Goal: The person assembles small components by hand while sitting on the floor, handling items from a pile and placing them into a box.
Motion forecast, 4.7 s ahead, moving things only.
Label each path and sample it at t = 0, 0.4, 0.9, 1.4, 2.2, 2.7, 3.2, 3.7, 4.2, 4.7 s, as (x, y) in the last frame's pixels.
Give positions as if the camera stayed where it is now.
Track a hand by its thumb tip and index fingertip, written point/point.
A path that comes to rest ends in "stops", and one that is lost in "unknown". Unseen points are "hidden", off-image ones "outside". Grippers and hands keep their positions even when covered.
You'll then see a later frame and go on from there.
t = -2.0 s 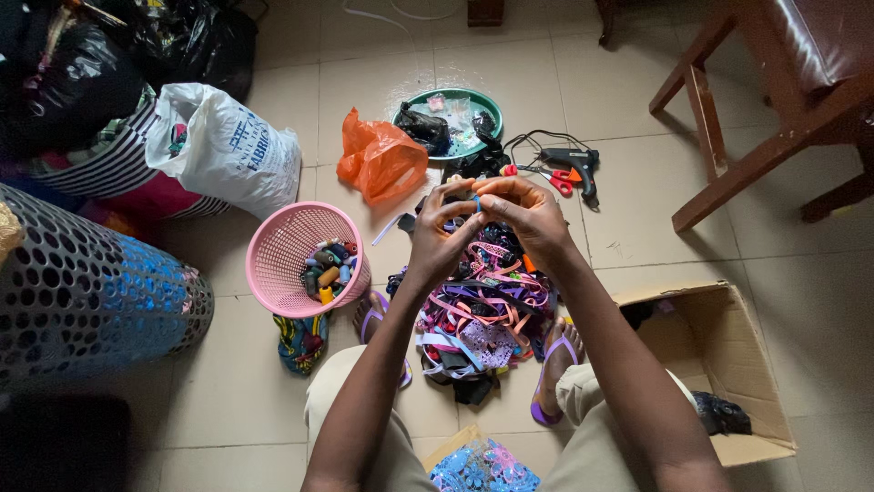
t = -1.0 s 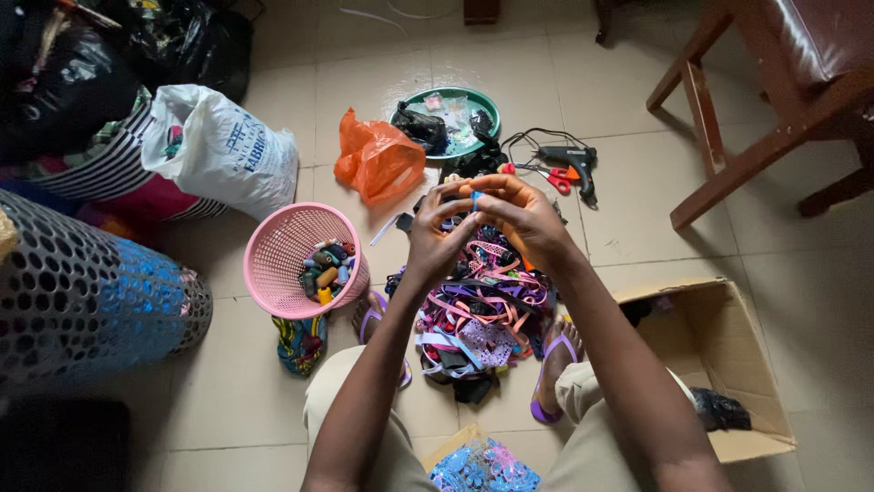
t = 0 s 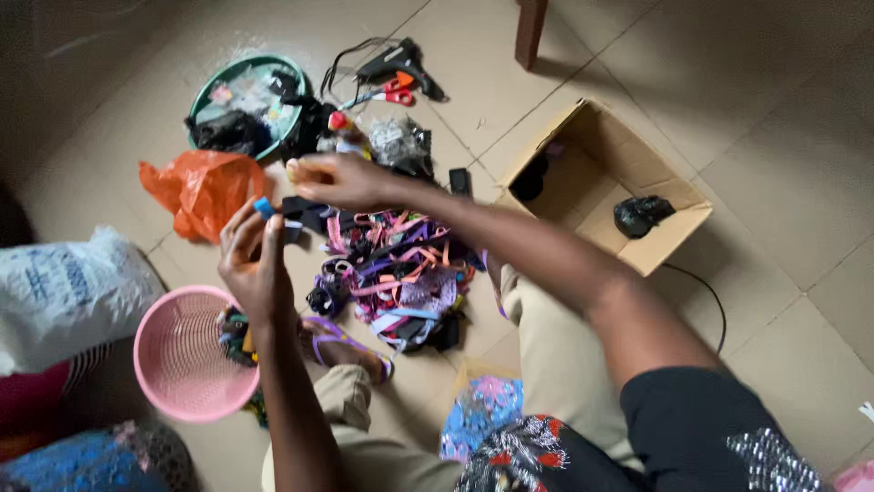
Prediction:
small blue ribbon roll: (264, 208) (271, 202) (276, 215) (289, 226) (288, 226) (304, 206) (316, 185) (292, 198) (277, 200) (285, 197)
left hand: (279, 222)/(275, 212) (279, 214)/(277, 203) (284, 227)/(282, 215) (296, 241)/(292, 226) (295, 242)/(290, 227) (314, 221)/(305, 215) (325, 199)/(324, 188) (311, 210)/(302, 196) stops
right hand: (306, 193)/(306, 186) (495, 206)/(494, 201) (515, 132)/(518, 134) (503, 127)/(510, 127) (501, 133)/(508, 125) (472, 126)/(469, 122) (337, 162)/(334, 160) (300, 193)/(304, 190) (289, 211)/(284, 203) (297, 193)/(299, 187)

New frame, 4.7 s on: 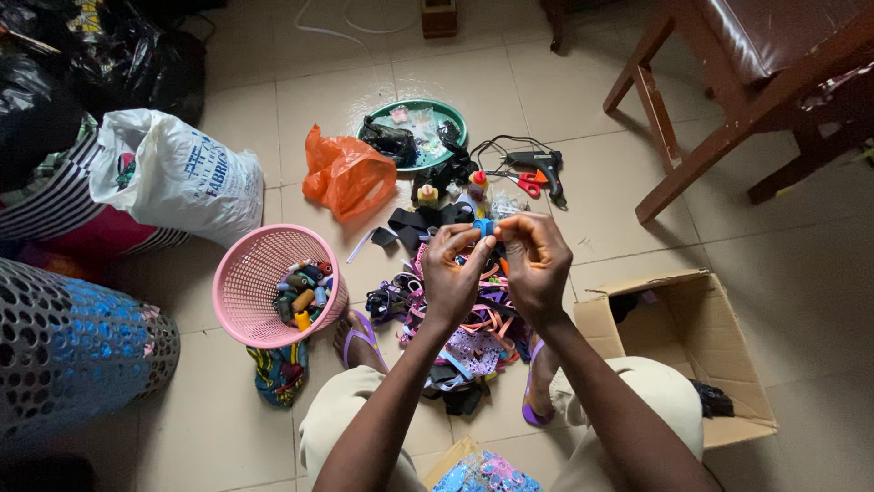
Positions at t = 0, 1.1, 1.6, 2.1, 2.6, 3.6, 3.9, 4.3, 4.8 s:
small blue ribbon roll: (482, 227) (481, 230) (484, 230) (481, 233) (478, 231) (551, 198) (667, 291) hidden hidden
left hand: (490, 241)/(486, 229) (487, 247)/(483, 232) (492, 250)/(488, 232) (491, 254)/(487, 236) (481, 245)/(479, 235) (421, 203)/(445, 206) (437, 224)/(446, 229) (586, 254)/(596, 266) (544, 267)/(553, 278)
right hand: (503, 229)/(504, 226) (496, 239)/(492, 227) (499, 239)/(498, 228) (494, 237)/(490, 227) (489, 235)/(485, 223) (560, 206)/(554, 193) (679, 296)/(683, 291) (628, 325)/(633, 325) (628, 320)/(631, 319)

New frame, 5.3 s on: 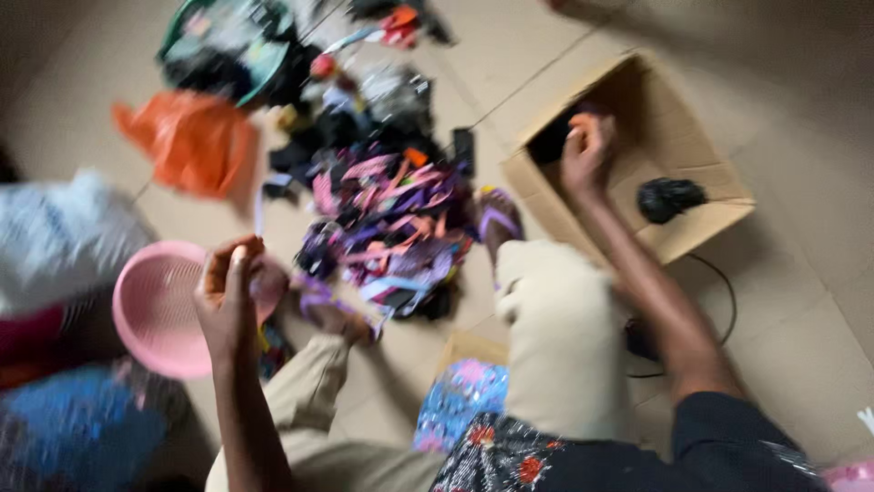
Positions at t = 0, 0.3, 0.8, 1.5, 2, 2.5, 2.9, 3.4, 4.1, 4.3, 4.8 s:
orange thread spool: (415, 159) (415, 159) (415, 159) (384, 196) (356, 229) hidden hidden hidden (206, 239) (216, 219) (232, 184)
left hand: (240, 258)/(250, 248) (289, 306)/(287, 297) (271, 302)/(265, 281) (279, 300)/(265, 279) (300, 272)/(283, 261) (245, 246)/(270, 258) (6, 322)/(33, 345) outside (245, 211)/(277, 213) (153, 250)/(193, 258) (161, 256)/(172, 296)
right hand: (577, 133)/(576, 128) (429, 164)/(425, 153) (426, 164)/(421, 158) (426, 158)/(424, 154) (355, 205)/(358, 199) (381, 74)/(381, 73) (324, 155)/(326, 149) (238, 233)/(271, 229) (316, 144)/(322, 152) (317, 129)/(321, 142) (320, 185)/(306, 172)

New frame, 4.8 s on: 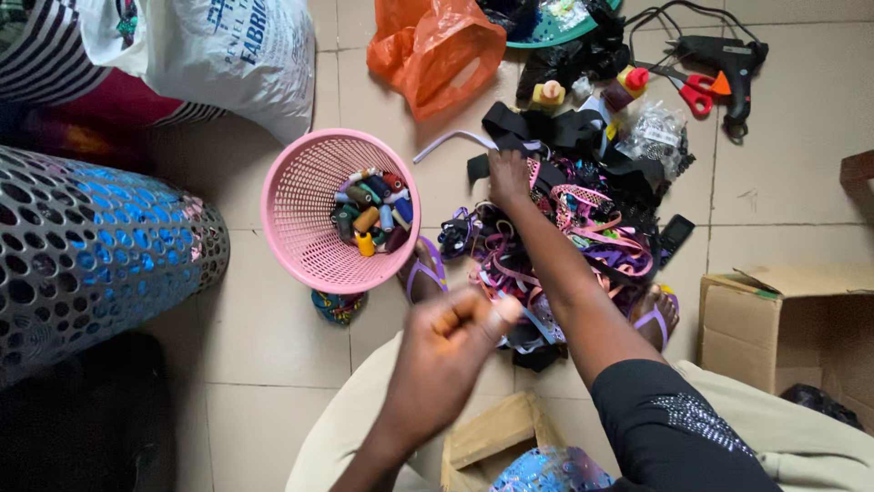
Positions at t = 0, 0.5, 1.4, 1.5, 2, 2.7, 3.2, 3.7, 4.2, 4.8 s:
orange thread spool: (523, 192) (530, 155) (705, 287) (697, 285) (690, 279) (704, 299) (720, 302) (716, 342) (696, 347) (698, 343)
left hand: (507, 300)/(472, 340) (603, 387)/(604, 367) (658, 273)/(658, 228) (649, 262)/(645, 223) (653, 260)/(644, 224) (661, 278)/(661, 242) (664, 293)/(669, 253) (660, 321)/(674, 284) (644, 308)/(654, 278) (646, 299)/(651, 269)
right hand: (497, 180)/(495, 158) (533, 160)/(541, 140) (684, 293)/(654, 268) (692, 291)/(662, 285) (702, 313)/(700, 297) (685, 309)/(677, 292) (682, 300)/(667, 286) (724, 300)/(701, 285) (705, 297)/(696, 287) (707, 304)/(696, 291)

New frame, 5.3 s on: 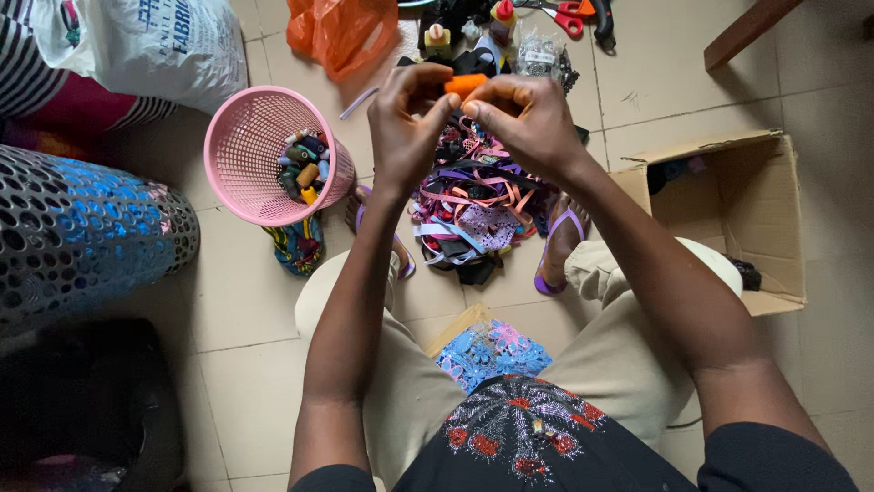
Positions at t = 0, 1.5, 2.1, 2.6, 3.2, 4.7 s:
orange thread spool: (466, 86) (478, 125) (456, 106) (457, 80) (461, 77) (425, 53)
left hand: (454, 96)/(445, 73) (461, 126)/(461, 102) (442, 109)/(442, 91) (435, 87)/(434, 70) (435, 94)/(443, 69) (401, 76)/(407, 50)
right hand: (471, 107)/(469, 107) (478, 99)/(474, 100) (466, 118)/(466, 117) (460, 125)/(462, 125) (474, 107)/(472, 112) (469, 110)/(456, 120)

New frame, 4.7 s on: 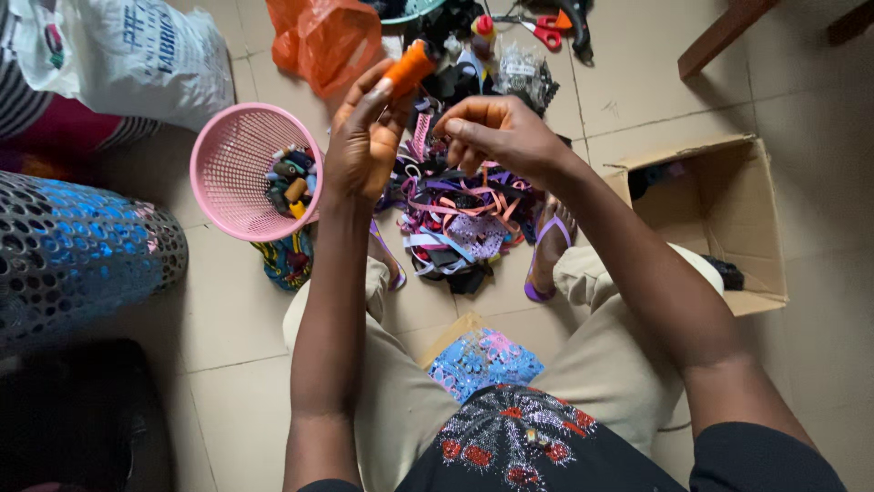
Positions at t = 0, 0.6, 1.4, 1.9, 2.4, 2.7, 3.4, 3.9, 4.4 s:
orange thread spool: (408, 70) (205, 47) (194, 54) (146, 74) (77, 123) (71, 144) (66, 198) (207, 89) (415, 72)
left hand: (386, 92)/(391, 67) (195, 79)/(215, 60) (186, 82)/(202, 58) (141, 102)/(151, 78) (81, 149)/(83, 124) (74, 166)/(73, 141) (34, 200)/(36, 180) (212, 127)/(218, 100) (382, 86)/(391, 73)
right hand: (452, 124)/(440, 133) (461, 143)/(443, 149) (516, 55)/(510, 56) outside outside outside outside outside (440, 96)/(422, 96)

